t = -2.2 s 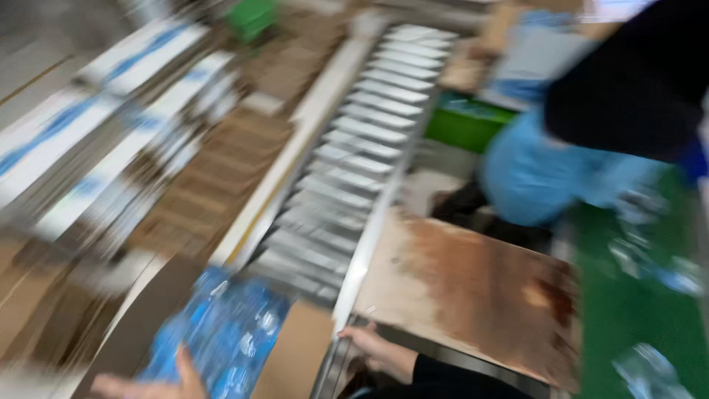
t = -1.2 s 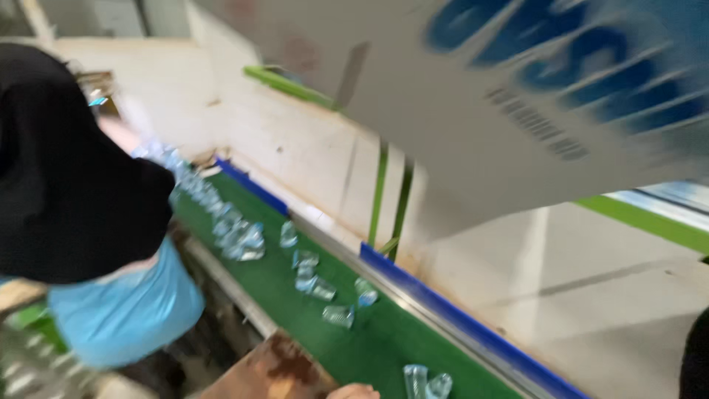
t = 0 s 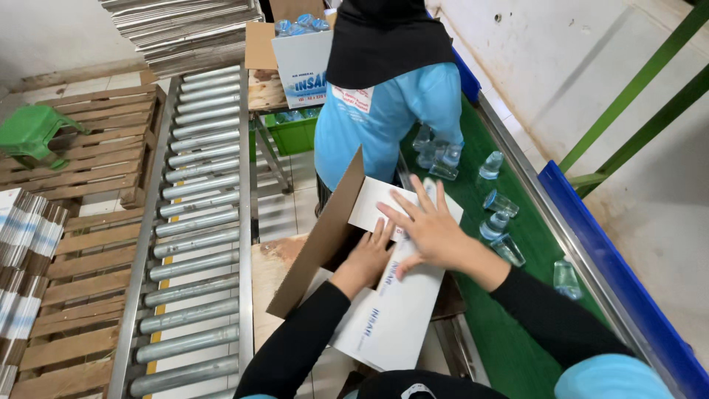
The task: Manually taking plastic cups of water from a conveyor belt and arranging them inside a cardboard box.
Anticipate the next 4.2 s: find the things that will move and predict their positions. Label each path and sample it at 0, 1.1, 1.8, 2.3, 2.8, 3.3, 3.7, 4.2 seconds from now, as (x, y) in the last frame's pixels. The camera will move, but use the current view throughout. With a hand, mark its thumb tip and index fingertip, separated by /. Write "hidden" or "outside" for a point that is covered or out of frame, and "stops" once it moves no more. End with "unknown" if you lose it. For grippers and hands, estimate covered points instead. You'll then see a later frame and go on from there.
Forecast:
white INSAR cardboard box: (371, 272) (363, 293) (393, 259) stops
bunch of sealed water cups: hidden (563, 292) (563, 292) (587, 360) (604, 328) (360, 231) (357, 250) (370, 235)
bunch of sealed water cups: hidden outside outside outside outside (399, 268) (393, 275) (394, 269)
bunch of sealed water cups: hidden hidden hidden hidden hidden hidden (550, 366) (571, 389)
bunch of sealed water cups: hidden hidden hidden hidden hidden hidden (576, 357) outside
left hand: (380, 276)/(404, 246) (342, 297)/(298, 287) (427, 269)/(411, 227) (602, 375)/(616, 347) (636, 354)/(620, 325) (389, 237)/(350, 223) (376, 269)/(359, 273) outside
right hand: (397, 284)/(379, 212) (410, 283)/(431, 262) (585, 389)/(591, 362) outside outside (395, 268)/(389, 244) (386, 316)/(384, 280) outside

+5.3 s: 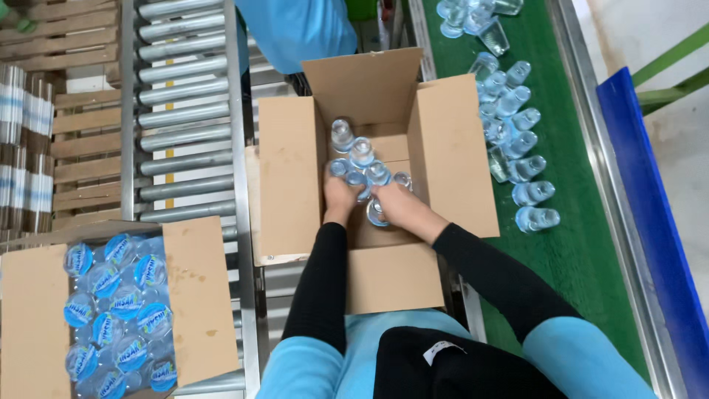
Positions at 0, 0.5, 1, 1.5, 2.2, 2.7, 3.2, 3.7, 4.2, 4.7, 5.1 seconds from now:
bunch of sealed water cups: (527, 168) (527, 168) (540, 228) (466, 228) (356, 225) (359, 225) (386, 239) stops
bunch of sealed water cups: (536, 208) (540, 241) (585, 327) (545, 207) hidden hidden hidden hidden hidden hidden hidden
sealed water cups: hidden hidden hidden hidden (509, 128) (447, 214) (430, 231) hidden hidden hidden hidden
bunch of sealed water cups: hidden hidden hidden hidden hidden hidden hidden (504, 233) (568, 241) (376, 150) (375, 153)
bunch of sealed water cups: hidden hidden hidden hidden hidden hidden hidden (631, 306) (542, 277) (418, 128) (423, 165)
left hand: (371, 188)/(354, 174) (527, 273)/(539, 255) (536, 256)/(533, 237) (475, 252)/(454, 241) (382, 262)/(367, 239) (379, 264)/(361, 231) (440, 244)/(437, 228) (492, 221)/(492, 233) (563, 268)/(556, 243) (394, 182)/(377, 158) (394, 188)/(381, 181)
right hand: (375, 224)/(372, 204) (529, 252)/(561, 229) (582, 326)/(599, 322) (543, 220)/(580, 191) (485, 133)/(505, 101) (458, 232)/(465, 219) (555, 235)/(632, 205) (614, 327)/(640, 305) (521, 309)/(529, 286) (411, 187)/(407, 133) (489, 220)/(554, 215)

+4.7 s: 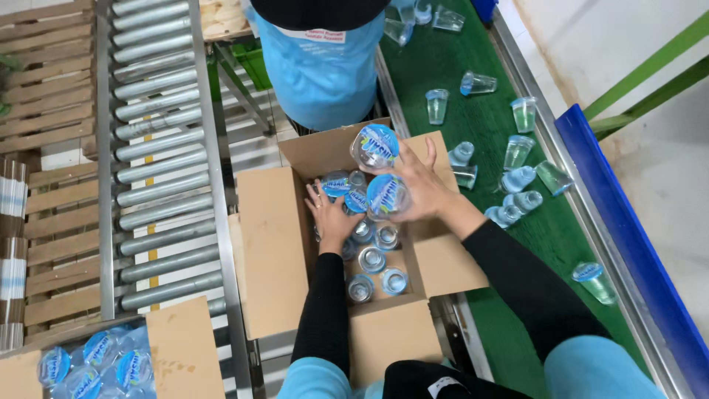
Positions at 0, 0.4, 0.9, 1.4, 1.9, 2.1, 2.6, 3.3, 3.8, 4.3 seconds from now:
bunch of sealed water cups: (346, 193) (346, 196) (325, 193) (325, 193) hidden hidden hidden hidden hidden hidden
bunch of sealed water cups: (380, 172) (389, 206) (389, 206) (389, 206) hidden hidden hidden hidden hidden hidden
bunch of sealed water cups: hidden hidden (510, 278) (508, 273) (338, 218) (340, 216) (369, 211) (369, 211) hidden hidden
bunch of sealed water cups: (594, 282) (594, 282) (639, 356) outside (378, 210) (372, 210) (407, 228) hidden hidden hidden
bunch of sealed water cups: hidden hidden (651, 163) (651, 163) (651, 163) (651, 163) (651, 163) (600, 278) (443, 306) (249, 351)
bunch of sealed water cups: hidden hidden hidden hidden hidden hidden hidden (585, 395) (480, 303) (377, 272)
left hand: (368, 221)/(349, 200) (368, 226)/(356, 221) (510, 270)/(492, 279) (509, 324)/(510, 295) (353, 245)/(338, 227) (352, 242)/(351, 245) (450, 252)/(455, 260) (576, 268)/(532, 266) (392, 314)/(365, 268) (340, 317)/(297, 292)
right hand: (381, 227)/(371, 177) (463, 248)/(522, 236) (562, 378)/(589, 372) (585, 334)/(614, 293) (373, 258)/(385, 236) (394, 225)/(378, 208) (508, 286)/(498, 300) outside (469, 369)/(474, 311) (365, 298)/(392, 244)

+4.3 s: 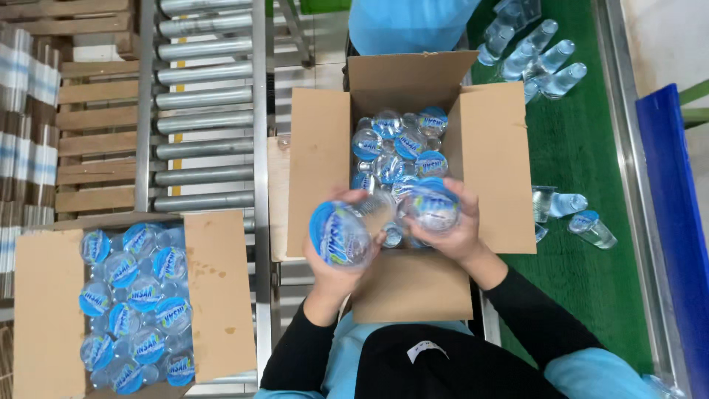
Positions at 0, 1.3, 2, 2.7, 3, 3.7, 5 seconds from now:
bunch of sealed water cups: hidden (572, 307) (368, 150) (395, 160) (395, 160) (395, 160) hidden
bunch of sealed water cups: hidden (607, 335) (413, 141) (435, 150) (435, 150) hidden hidden
bunch of sealed water cups: hidden hidden hidden (539, 241) (520, 257) (398, 229) hidden
bunch of sealed water cups: hidden hidden (595, 225) (592, 335) (614, 326) (502, 197) hidden
bunch of sealed water cups: hidden hidden hidden hidden hidden (622, 270) (496, 242)
bunch of sealed water cups: hidden hidden hidden hidden hidden (655, 338) (548, 297)
left hand: (395, 237)/(356, 205) (565, 334)/(577, 319) (389, 169)/(369, 156) (544, 280)/(551, 237) (529, 281)/(531, 262) (390, 257)/(395, 226) (495, 255)/(494, 241)
right hand: (408, 231)/(452, 180) (619, 317)/(585, 328) (406, 148)/(402, 120) (580, 330)/(613, 330) (582, 317)/(621, 298) (473, 222)/(457, 187) (511, 299)/(546, 287)

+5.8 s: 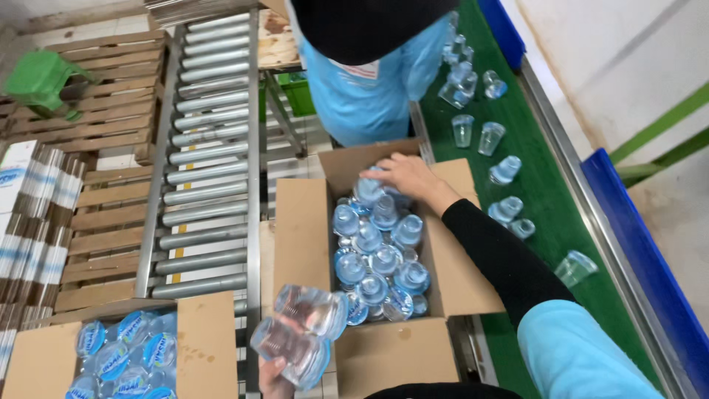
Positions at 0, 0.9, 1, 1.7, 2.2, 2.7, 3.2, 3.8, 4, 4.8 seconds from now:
bunch of sealed water cups: (299, 330) (358, 295) (363, 293) hidden hidden hidden hidden hidden hidden hidden
bunch of sealed water cups: (374, 188) (390, 187) (390, 187) hidden hidden hidden hidden hidden hidden hidden
bunch of sealed water cups: hidden hidden hidden (541, 297) (459, 227) (361, 193) (359, 199) stops
bunch of sealed water cups: (512, 217) (512, 217) (565, 250) outside (575, 311) (412, 202) (402, 194) stops
bunch of sealed water cups: hidden hidden hidden (527, 196) (527, 196) (527, 196) (527, 196) (525, 299) (567, 292) (353, 237)
bunch of sealed water cups: (476, 134) (476, 134) (476, 134) (476, 134) (476, 134) (476, 134) (476, 134) (577, 369) (579, 383) (529, 262)
left hand: (283, 365)/(290, 332) (345, 324)/(357, 302) (427, 326)/(434, 302) (528, 290)/(527, 296) (469, 256)/(436, 222) (391, 226)/(360, 206) (404, 265)/(408, 252) (543, 291)/(499, 304) (562, 300)/(568, 300) (386, 260)/(353, 256)
right hand: (373, 190)/(354, 178) (412, 300)/(417, 274) (512, 264)/(527, 256) (579, 385)/outside (527, 337)/(548, 317) (402, 235)/(421, 216) (462, 236)/(463, 233) (516, 366)/(545, 374) (513, 384)/(548, 392) (502, 316)/(519, 265)

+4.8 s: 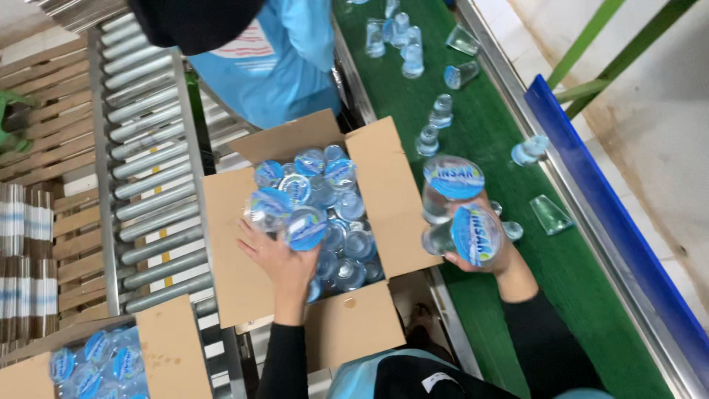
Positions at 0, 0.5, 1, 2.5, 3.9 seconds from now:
open cardboard box of water cups: (102, 364) (102, 364) hidden outside outside
white INSAR cardboard box: (310, 233) (310, 233) (310, 233) (320, 238) (283, 242)
bunch of sealed water cups: (286, 218) (298, 226) (298, 226) hidden hidden
bunch of sealed water cups: (461, 211) (347, 209) (347, 209) hidden hidden
sealed water cups: hidden (503, 247) (508, 277) hidden hidden
sealed water cups: hidden (524, 268) (561, 325) (365, 280) hidden
left hand: (324, 235)/(291, 237) (330, 275)/(293, 247) (492, 255)/(506, 278) (201, 305)/(176, 322) (231, 271)/(237, 285)
right hand: (446, 267)/(456, 214) (393, 265)/(386, 208) (531, 337)/(557, 336) (392, 316)/(373, 274) (327, 226)/(312, 224)

